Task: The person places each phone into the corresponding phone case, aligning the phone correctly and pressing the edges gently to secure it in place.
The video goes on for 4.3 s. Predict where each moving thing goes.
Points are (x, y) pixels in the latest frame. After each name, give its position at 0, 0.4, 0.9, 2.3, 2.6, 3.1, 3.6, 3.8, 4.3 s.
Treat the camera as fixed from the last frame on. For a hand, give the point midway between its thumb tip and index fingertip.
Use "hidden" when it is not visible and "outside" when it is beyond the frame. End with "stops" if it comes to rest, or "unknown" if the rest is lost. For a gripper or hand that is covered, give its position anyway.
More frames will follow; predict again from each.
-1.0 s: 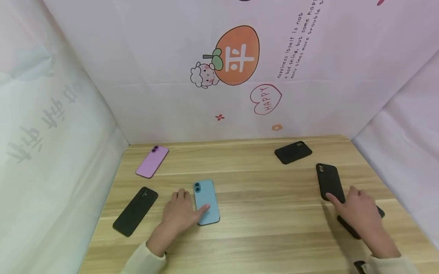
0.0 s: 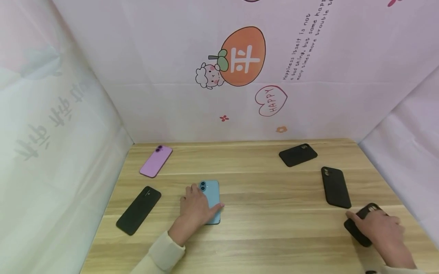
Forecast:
black phone case: (366, 224) (368, 224) (366, 218) hidden (360, 200) (326, 183) (291, 184) (278, 182) (253, 186)
left hand: (214, 200) (212, 202) (208, 204) (208, 193) (210, 190) (213, 186) (217, 187) (220, 187) (223, 187)

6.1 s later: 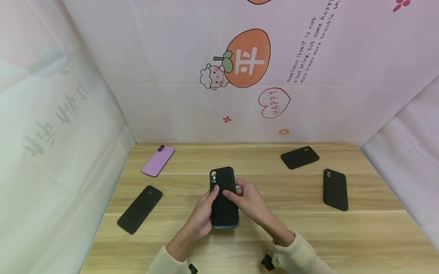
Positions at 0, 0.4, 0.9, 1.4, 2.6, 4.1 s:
light blue phone: (224, 202) (224, 201) (225, 203) (228, 206) (229, 209) (228, 210)
black phone case: (224, 196) (224, 198) (225, 202) (228, 206) (229, 209) (228, 210)
left hand: (226, 184) (225, 185) (228, 190) (233, 194) (236, 197) (234, 197)
right hand: (228, 189) (233, 187) (243, 179) (236, 173) (231, 180) (237, 183)

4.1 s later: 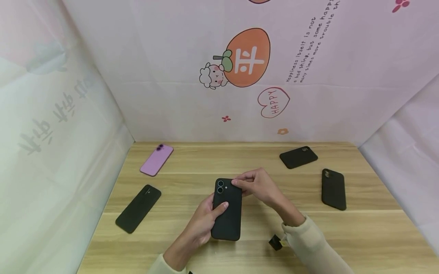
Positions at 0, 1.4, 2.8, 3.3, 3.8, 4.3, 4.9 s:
light blue phone: (227, 209) (229, 211) (222, 200) (225, 208) (229, 215) (226, 203) (223, 197)
black phone case: (227, 209) (229, 211) (222, 200) (225, 208) (229, 215) (226, 203) (223, 197)
left hand: (233, 197) (234, 196) (222, 189) (223, 191) (226, 198) (217, 188) (212, 186)
right hand: (236, 183) (239, 185) (234, 200) (238, 207) (241, 211) (241, 198) (246, 193)

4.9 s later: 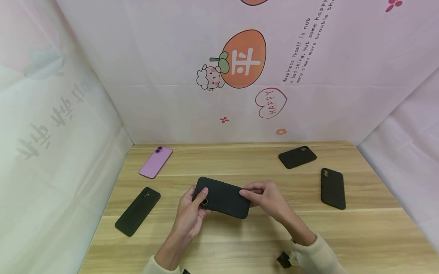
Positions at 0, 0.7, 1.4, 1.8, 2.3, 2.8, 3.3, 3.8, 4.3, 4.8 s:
light blue phone: (222, 198) (223, 197) (224, 198) (225, 198) (230, 201) (231, 204) (228, 202) (225, 197) stops
black phone case: (222, 198) (223, 197) (224, 198) (225, 198) (230, 201) (231, 204) (228, 202) (225, 197) stops
left hand: (211, 187) (212, 187) (213, 188) (214, 187) (219, 190) (224, 196) (221, 194) (217, 191) stops
right hand: (245, 193) (248, 192) (249, 192) (250, 191) (254, 192) (254, 193) (251, 192) (248, 200) (246, 205) (247, 206)

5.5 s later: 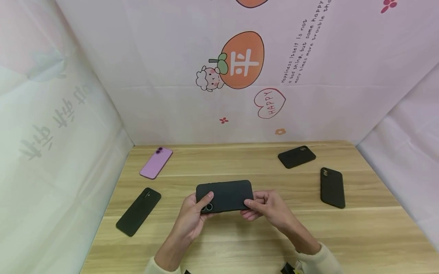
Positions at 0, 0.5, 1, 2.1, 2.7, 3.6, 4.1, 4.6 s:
light blue phone: (225, 197) (225, 198) (226, 202) (233, 218) (235, 206) (247, 211) (246, 217) (245, 218)
black phone case: (225, 197) (225, 198) (226, 202) (233, 218) (235, 206) (247, 211) (246, 217) (245, 218)
left hand: (217, 190) (218, 192) (219, 194) (231, 207) (228, 199) (241, 207) (241, 212) (240, 214)
right hand: (248, 205) (250, 207) (249, 204) (241, 211) (247, 203) (259, 211) (259, 220) (257, 222)

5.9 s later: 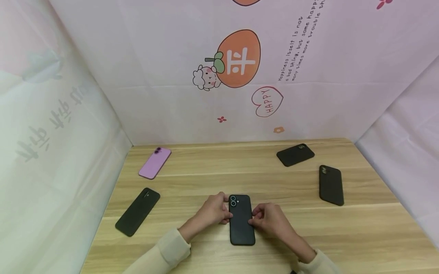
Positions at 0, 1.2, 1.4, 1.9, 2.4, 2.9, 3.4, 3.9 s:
left hand: (235, 210) (204, 194) (189, 191) (146, 194) (141, 202) (143, 208) stops
right hand: (255, 220) (291, 191) (305, 188) (333, 185) (344, 181) (342, 184) (340, 188) (339, 188)

